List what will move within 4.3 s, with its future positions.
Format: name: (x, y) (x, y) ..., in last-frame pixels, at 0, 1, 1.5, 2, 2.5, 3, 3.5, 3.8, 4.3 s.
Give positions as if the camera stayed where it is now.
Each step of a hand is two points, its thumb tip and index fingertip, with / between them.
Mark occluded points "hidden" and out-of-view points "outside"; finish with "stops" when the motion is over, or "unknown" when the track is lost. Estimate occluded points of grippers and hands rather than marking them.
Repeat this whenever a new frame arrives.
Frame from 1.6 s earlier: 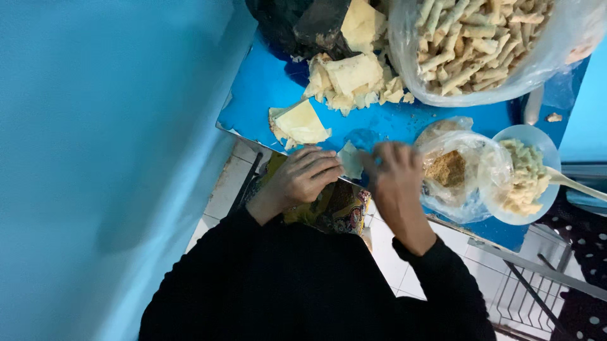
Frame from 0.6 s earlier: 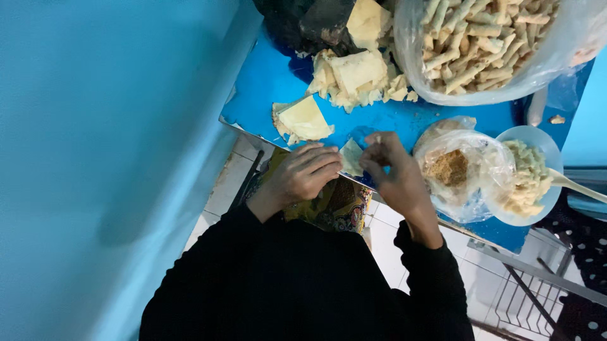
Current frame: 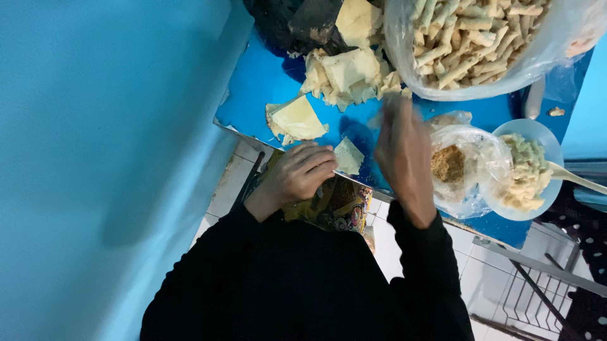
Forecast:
torn pastry scrap: hidden (359, 91) (363, 95) (359, 120) (356, 142) (352, 163) (352, 163) (352, 163) hidden
left hand: (333, 174)/(333, 164) (344, 129)/(335, 103) (356, 100)/(356, 89) (342, 88)/(345, 81) (337, 173)/(341, 164) (337, 179)/(345, 165) (335, 176)/(345, 168) (333, 176)/(344, 169) (330, 164)/(321, 159)
right hand: (383, 118)/(387, 101) (379, 87)/(389, 60) (361, 105)/(382, 62) (402, 98)/(429, 66) (345, 172)/(358, 117) (444, 172)/(458, 158) (438, 177)/(447, 154) (434, 176)/(445, 159) (352, 166)/(365, 149)

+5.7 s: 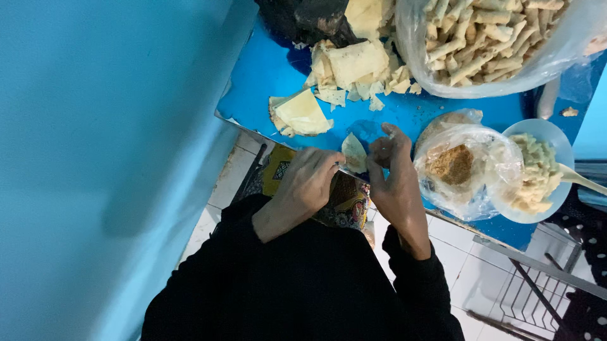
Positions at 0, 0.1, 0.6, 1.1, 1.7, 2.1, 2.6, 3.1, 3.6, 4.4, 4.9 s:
small triangular pastry wrapper: (354, 153) (354, 153) (351, 149) (350, 148) (350, 146) (351, 148) (351, 142) (351, 141) (348, 152) hidden hidden
left hand: (337, 170)/(342, 158) (334, 170)/(342, 157) (332, 172)/(345, 158) (336, 167)/(344, 160) (341, 166)/(346, 156) (342, 151)/(341, 150) (337, 161)/(342, 152) (338, 161)/(343, 152) (335, 177)/(336, 158) (299, 130)/(298, 100) (295, 120)/(297, 96)
right hand: (370, 162)/(386, 126) (366, 162)/(385, 126) (370, 160)/(378, 135) (359, 168)/(364, 142) (360, 161)/(361, 132) (357, 157)/(363, 124) (358, 154)/(363, 133) (357, 154)/(360, 131) (361, 176)/(358, 152) (399, 106)/(413, 76) (307, 122)/(310, 75)

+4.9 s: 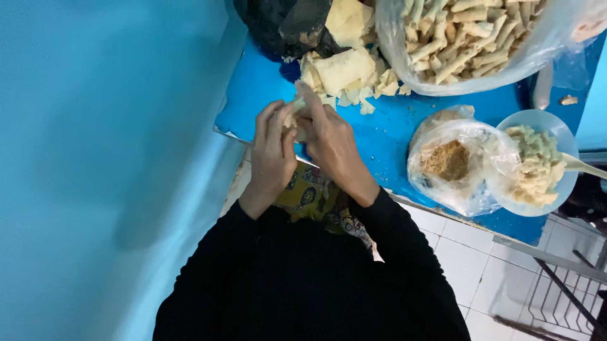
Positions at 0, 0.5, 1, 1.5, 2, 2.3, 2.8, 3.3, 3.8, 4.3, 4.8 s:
small triangular pastry wrapper: (295, 116) (301, 118) (349, 149) (348, 156) stops
left hand: (291, 128)/(291, 106) (287, 121)/(286, 103) (332, 166)/(335, 156) (339, 183)/(342, 162) (339, 180)/(344, 162) (338, 181)/(344, 164) (332, 176)/(346, 169) (336, 174)/(350, 160) (333, 173)/(351, 166) (336, 172)/(350, 166) (337, 173)/(342, 165)
right hand: (303, 130)/(300, 85) (317, 103)/(324, 81) (378, 154)/(387, 128) (548, 242)/(560, 212) (539, 244)/(535, 226) (550, 245)/(538, 218) (537, 229)/(535, 217) (556, 234)/(542, 224) (365, 165)/(346, 140) (374, 159)/(358, 138) (341, 104)/(334, 88)

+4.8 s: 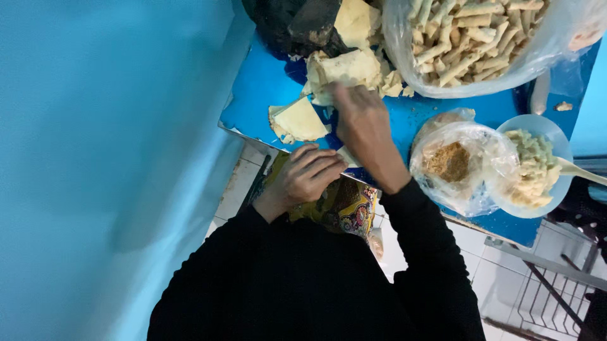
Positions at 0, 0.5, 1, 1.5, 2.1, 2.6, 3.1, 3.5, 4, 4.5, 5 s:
thin pastry strip: hidden (350, 145) (353, 162) (350, 166) (350, 166) (350, 166) hidden hidden hidden hidden hidden
left hand: (338, 173)/(344, 164) (346, 140)/(346, 120) (340, 163)/(341, 159) (341, 178)/(340, 166) (338, 179)/(337, 167) (333, 170)/(324, 158) (334, 166)/(323, 160) (334, 164)/(324, 162) (336, 164)/(331, 161) (336, 170)/(339, 164) (340, 178)/(346, 166)
right hand: (344, 105)/(338, 88) (363, 140)/(361, 114) (368, 156)/(377, 134) (451, 171)/(460, 159) (423, 168)/(431, 158) (376, 167)/(385, 158) (356, 169)/(354, 157) (369, 166)/(373, 152) (374, 167)/(376, 142) (370, 163)/(375, 140) (360, 161)/(364, 141)

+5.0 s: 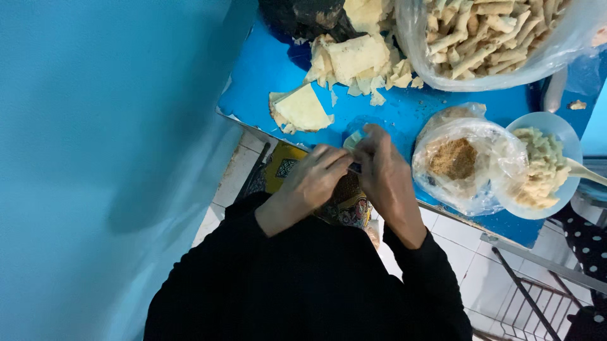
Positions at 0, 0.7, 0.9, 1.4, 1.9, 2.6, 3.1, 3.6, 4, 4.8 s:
small triangular pastry wrapper: (354, 144) (352, 141) (351, 140) (353, 142) (354, 141) (353, 142) (351, 144) (355, 134) (347, 132) (410, 95)
left hand: (341, 169)/(349, 157) (343, 166)/(345, 152) (345, 154)/(351, 145) (341, 165)/(346, 153) (346, 148)/(341, 149) (337, 150)/(348, 141) (337, 160)/(343, 149) (337, 164)/(338, 138) (301, 121)/(294, 86) (306, 128)/(294, 85)
right hand: (364, 153)/(368, 132) (358, 151)/(363, 121) (359, 150)/(363, 115) (362, 155)/(368, 129) (360, 155)/(368, 126) (360, 149)/(371, 114) (362, 155)/(369, 132) (355, 171)/(358, 139) (368, 158)/(367, 112) (428, 96)/(437, 50)

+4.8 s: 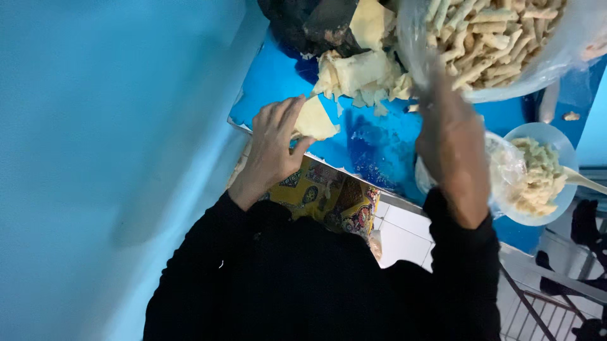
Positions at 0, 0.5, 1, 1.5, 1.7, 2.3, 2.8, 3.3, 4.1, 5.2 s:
pale fan-shaped pastry wrapper: hidden hidden hidden (342, 100) (385, 72) (366, 158) stops
left hand: (312, 139)/(301, 98) (314, 132)/(301, 96) (318, 123)/(300, 92) (312, 121)/(294, 84) (312, 120)/(297, 86) (342, 177)/(347, 163) (343, 184)/(341, 166) (341, 181)/(344, 163) (346, 182)/(350, 167) (353, 173)/(358, 159)
right hand: (429, 109)/(438, 66) (425, 113)/(424, 70) (470, 71)/(498, 18) (352, 103)/(370, 51) (398, 90)/(429, 36) (459, 191)/(481, 159) (525, 237)/(531, 213) (525, 243)/(521, 230) (379, 162)/(365, 133) (399, 63)/(406, 32)

